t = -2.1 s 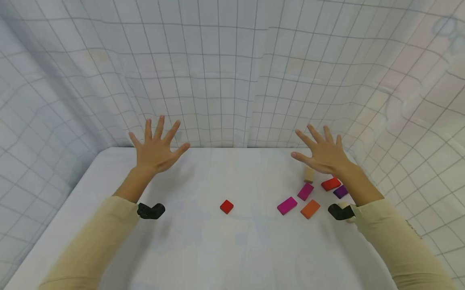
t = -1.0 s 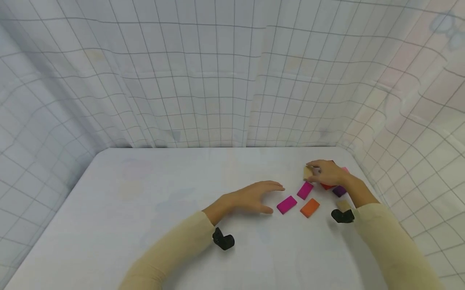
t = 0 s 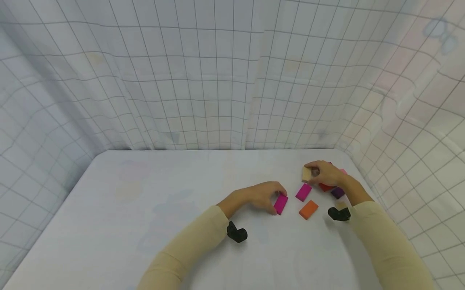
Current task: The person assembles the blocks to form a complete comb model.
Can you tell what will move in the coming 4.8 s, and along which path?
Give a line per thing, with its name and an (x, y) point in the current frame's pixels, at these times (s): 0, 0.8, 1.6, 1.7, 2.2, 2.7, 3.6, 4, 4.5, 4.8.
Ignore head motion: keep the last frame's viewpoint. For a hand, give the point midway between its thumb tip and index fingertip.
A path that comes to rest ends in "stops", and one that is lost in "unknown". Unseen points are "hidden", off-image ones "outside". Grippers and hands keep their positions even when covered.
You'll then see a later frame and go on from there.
magenta rectangular block: (280, 204) (246, 178) (201, 175) (199, 176) (199, 176) (203, 177) (207, 175) stops
beige rectangular block: (307, 174) (283, 160) (240, 158) (234, 159) (217, 160) (211, 163) stops
left hand: (274, 204) (240, 179) (196, 175) (193, 176) (193, 177) (194, 178) (198, 176) (198, 175) (200, 168) (201, 169)
right hand: (298, 174) (275, 160) (233, 158) (227, 159) (210, 160) (206, 161) (205, 159) (206, 159) (218, 157) (231, 155)

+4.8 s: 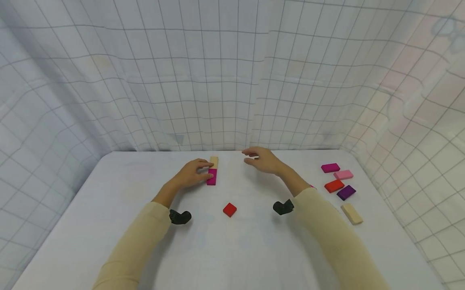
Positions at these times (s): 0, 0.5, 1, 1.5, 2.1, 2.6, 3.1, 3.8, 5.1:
magenta rectangular block: (309, 193) (309, 193) (309, 193) (309, 193) (309, 193) (307, 191) (291, 184) (251, 182) (217, 192)
right hand: (236, 156) (258, 160) (276, 165) (289, 177) (298, 192) (298, 191) (282, 184) (243, 182) (209, 193)

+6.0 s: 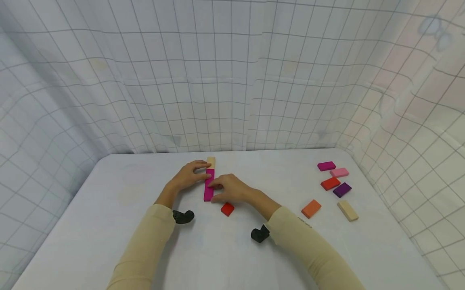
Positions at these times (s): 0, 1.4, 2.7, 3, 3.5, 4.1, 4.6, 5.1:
small red square block: (227, 209) (227, 209) (213, 206) (212, 208) (208, 208) stops
right hand: (202, 193) (220, 207) (206, 210) (205, 210) (203, 209) stops

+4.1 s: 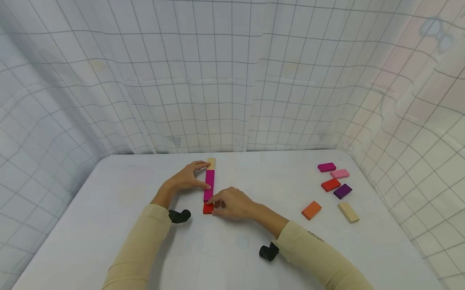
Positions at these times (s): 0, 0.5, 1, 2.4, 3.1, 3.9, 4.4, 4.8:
orange rectangular block: (312, 210) (312, 210) (312, 210) (312, 210) (312, 210) (299, 206) (279, 204) (261, 209)
right hand: (202, 208) (202, 207) (203, 207) (269, 196) (299, 206) (291, 206) (270, 204) (252, 209)

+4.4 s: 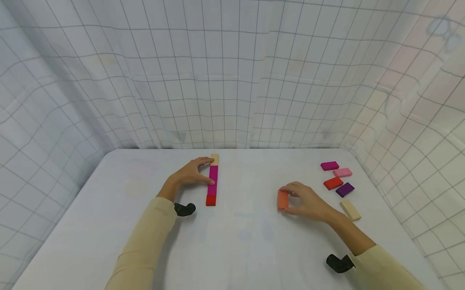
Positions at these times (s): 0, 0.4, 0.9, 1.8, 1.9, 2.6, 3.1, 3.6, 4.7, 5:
orange rectangular block: (283, 200) (265, 204) (248, 206) (222, 210) (217, 212) (211, 217) stops
right hand: (273, 201) (255, 205) (239, 207) (212, 211) (209, 214) (205, 220) (203, 217) (204, 217) (292, 187) (311, 186)

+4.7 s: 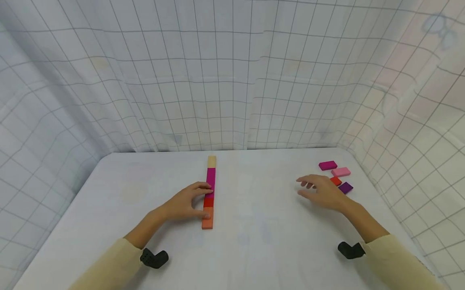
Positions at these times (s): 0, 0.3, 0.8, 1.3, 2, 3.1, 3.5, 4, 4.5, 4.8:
beige rectangular block: (349, 212) (349, 212) (349, 212) (348, 211) (345, 211) (315, 204) (307, 205) (295, 205) (285, 207) (278, 210)
right hand: (290, 188) (309, 187) (332, 200) (334, 211) (335, 211) (306, 205) (297, 205) (286, 206) (275, 208) (268, 210)

